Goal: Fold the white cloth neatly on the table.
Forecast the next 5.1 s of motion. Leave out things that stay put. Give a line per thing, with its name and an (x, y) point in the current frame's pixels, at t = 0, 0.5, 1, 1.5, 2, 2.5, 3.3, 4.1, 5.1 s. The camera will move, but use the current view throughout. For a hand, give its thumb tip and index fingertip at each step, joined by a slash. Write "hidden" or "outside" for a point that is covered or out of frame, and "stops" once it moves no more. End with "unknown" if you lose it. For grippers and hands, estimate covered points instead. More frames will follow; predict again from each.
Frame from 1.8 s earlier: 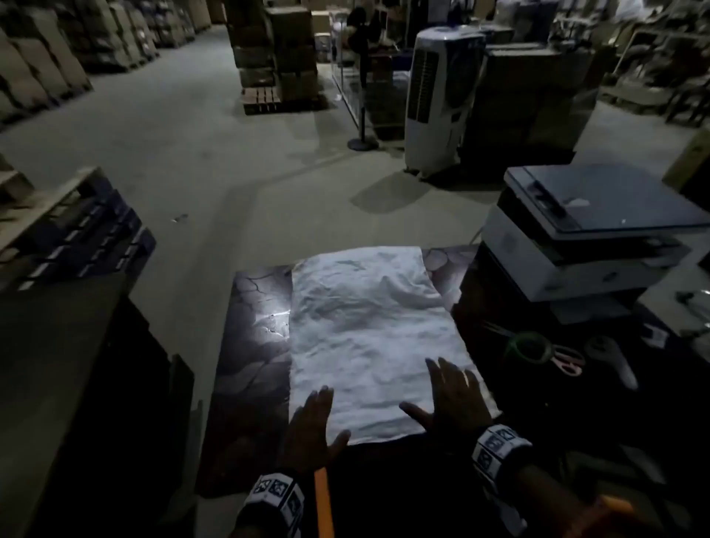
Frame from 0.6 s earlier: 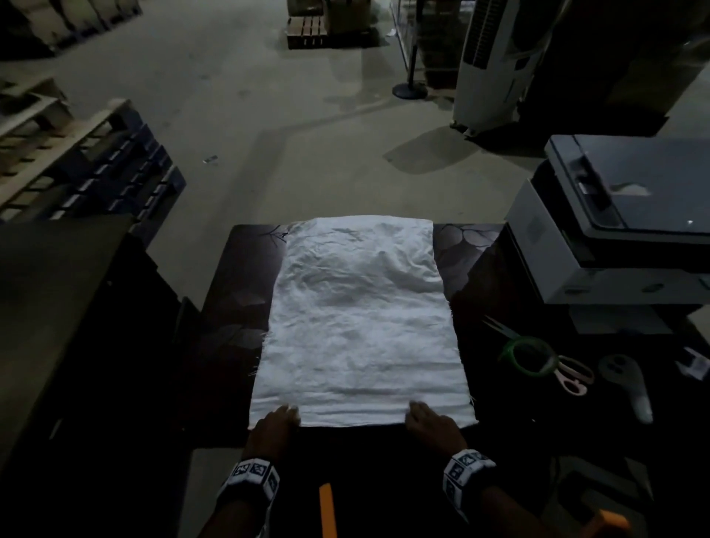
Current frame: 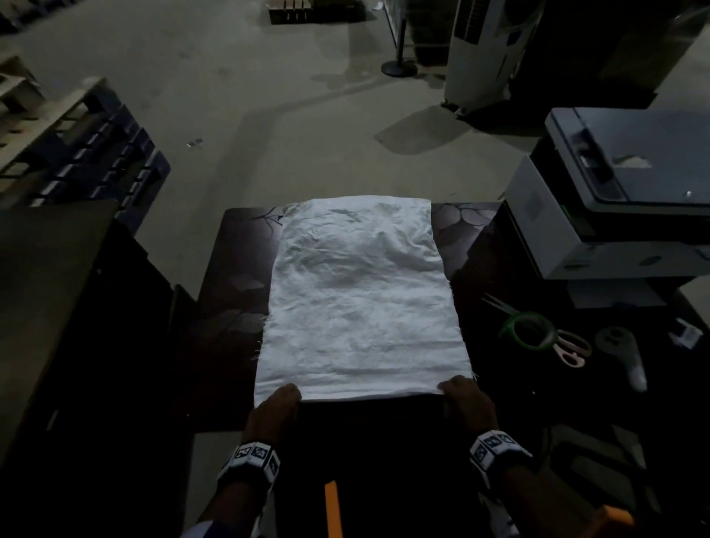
left hand: (296, 410)/(297, 402) (278, 423)/(278, 409) (272, 382)/(269, 382) (277, 432)/(282, 406) (271, 433)/(271, 411) (277, 362)/(268, 367) (275, 393)/(277, 382) (269, 358)/(264, 362) (269, 380)/(276, 365)
right hand: (450, 426)/(445, 408) (463, 395)/(451, 385) (461, 375)/(460, 373) (451, 390)/(459, 390) (455, 397)/(454, 381) (465, 365)/(464, 371) (431, 389)/(442, 382) (457, 356)/(456, 355) (445, 370)/(450, 372)

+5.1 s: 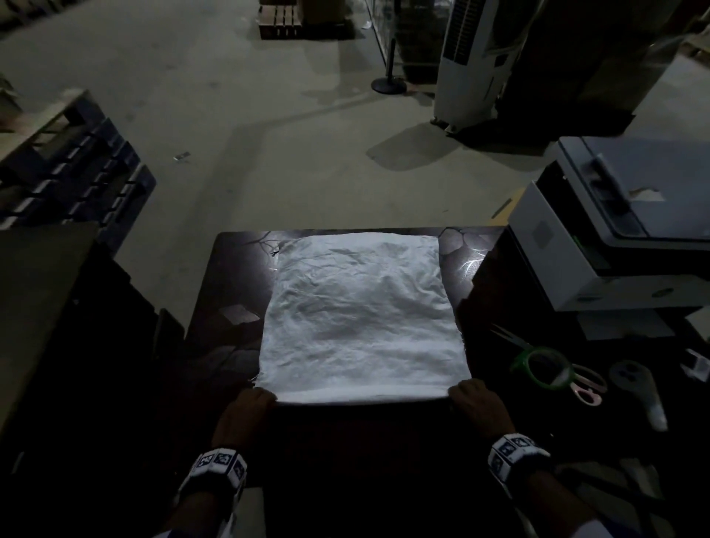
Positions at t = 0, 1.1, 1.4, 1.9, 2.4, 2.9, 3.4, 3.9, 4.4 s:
left hand: (267, 429)/(275, 411) (272, 409)/(281, 402) (267, 407)/(268, 401) (273, 380)/(254, 377) (297, 405)/(297, 385) (295, 417)/(301, 383) (287, 409)/(271, 386) (285, 413)/(273, 389) (331, 401)/(324, 386)
right hand: (459, 413)/(463, 413) (443, 430)/(448, 411) (455, 410)/(457, 409) (450, 387)/(460, 386) (375, 424)/(383, 389) (348, 421)/(373, 382) (408, 403)/(450, 376) (328, 420)/(347, 386) (465, 401)/(478, 383)

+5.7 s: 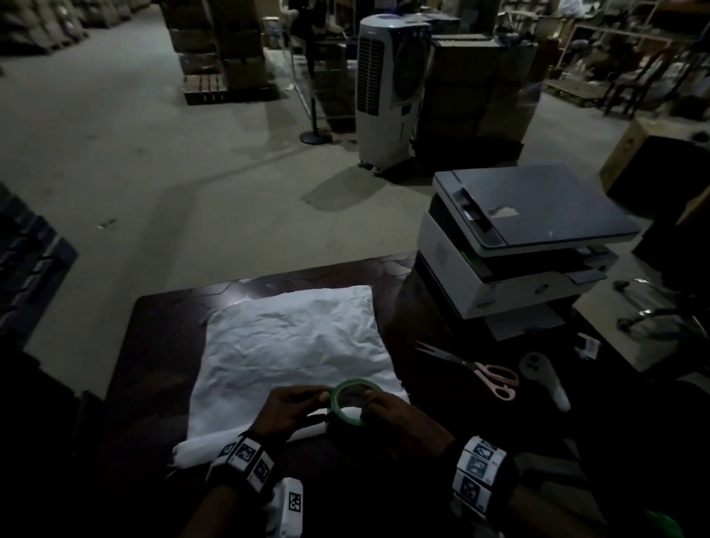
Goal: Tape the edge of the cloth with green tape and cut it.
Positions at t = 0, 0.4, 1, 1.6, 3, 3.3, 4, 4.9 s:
green tape roll: (356, 403) (308, 422) (281, 396) (264, 400) (207, 432) (191, 433) (207, 434) (204, 431)
left hand: (326, 400)/(331, 396) (279, 412)/(280, 419) (243, 406)/(250, 408) (233, 421)/(241, 410) (179, 445)/(185, 442) (173, 452)/(176, 460) (166, 450)/(171, 456) (181, 444)/(169, 452)
right hand: (370, 419)/(359, 395) (315, 430)/(316, 410) (280, 418)/(288, 395) (259, 419)/(272, 383) unknown

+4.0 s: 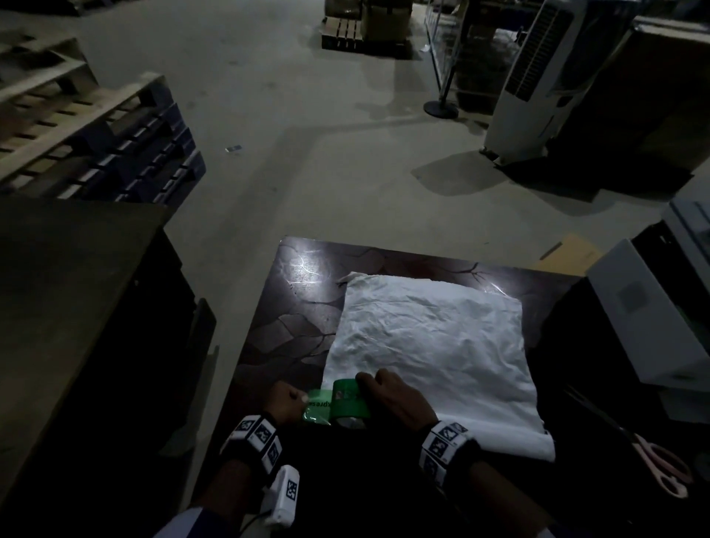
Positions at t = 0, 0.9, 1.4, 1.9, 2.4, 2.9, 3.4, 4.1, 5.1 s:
green tape roll: (351, 403) (350, 396) (352, 397) (350, 399) (402, 399) (433, 402) (440, 406) (488, 413) (544, 427)
left hand: (306, 400)/(309, 407) (315, 398)/(303, 401) (324, 429)/(316, 414) (338, 440)/(329, 410) (346, 444)/(324, 418) (367, 474)/(362, 406) (387, 468)/(379, 411) (397, 470)/(390, 411) (394, 467)/(396, 411)
right hand: (360, 418)/(361, 384) (355, 417)/(362, 383) (356, 417)/(362, 381) (354, 414)/(343, 371) (396, 412)/(388, 367) (412, 419)/(399, 371) (427, 421)/(414, 381) (481, 431)/(472, 397) (532, 439)/(514, 403)

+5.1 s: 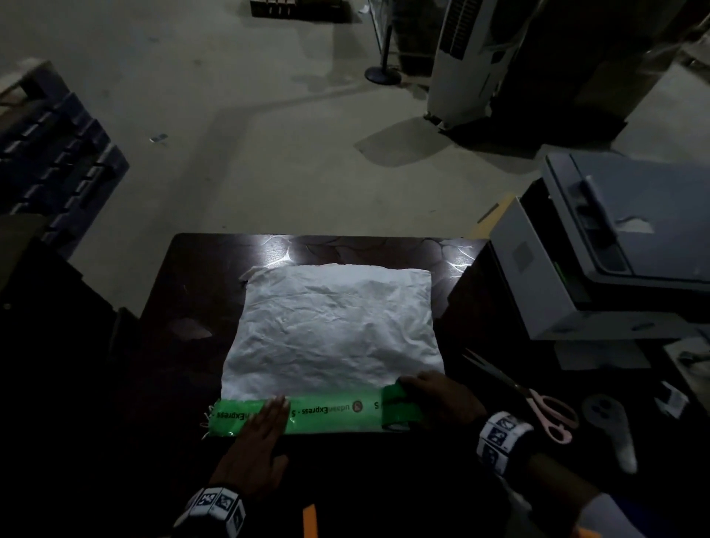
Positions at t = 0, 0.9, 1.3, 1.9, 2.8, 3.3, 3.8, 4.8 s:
green tape roll: (403, 407) (462, 411) (471, 415) (489, 413) (517, 408) (497, 411) stops
left hand: (282, 463)/(287, 405) (289, 464)/(294, 407) (288, 462)/(295, 406) (289, 463)/(296, 406) (291, 466)/(295, 407) (285, 465)/(296, 414) (284, 471)/(295, 408) (264, 456)/(252, 407)
right hand: (410, 415)/(398, 381) (453, 423)/(439, 382) (463, 415)/(442, 383) (476, 410)/(462, 387) (476, 419)/(490, 411) (282, 493)/(303, 437) (410, 451)/(436, 398) (405, 448)/(433, 401)

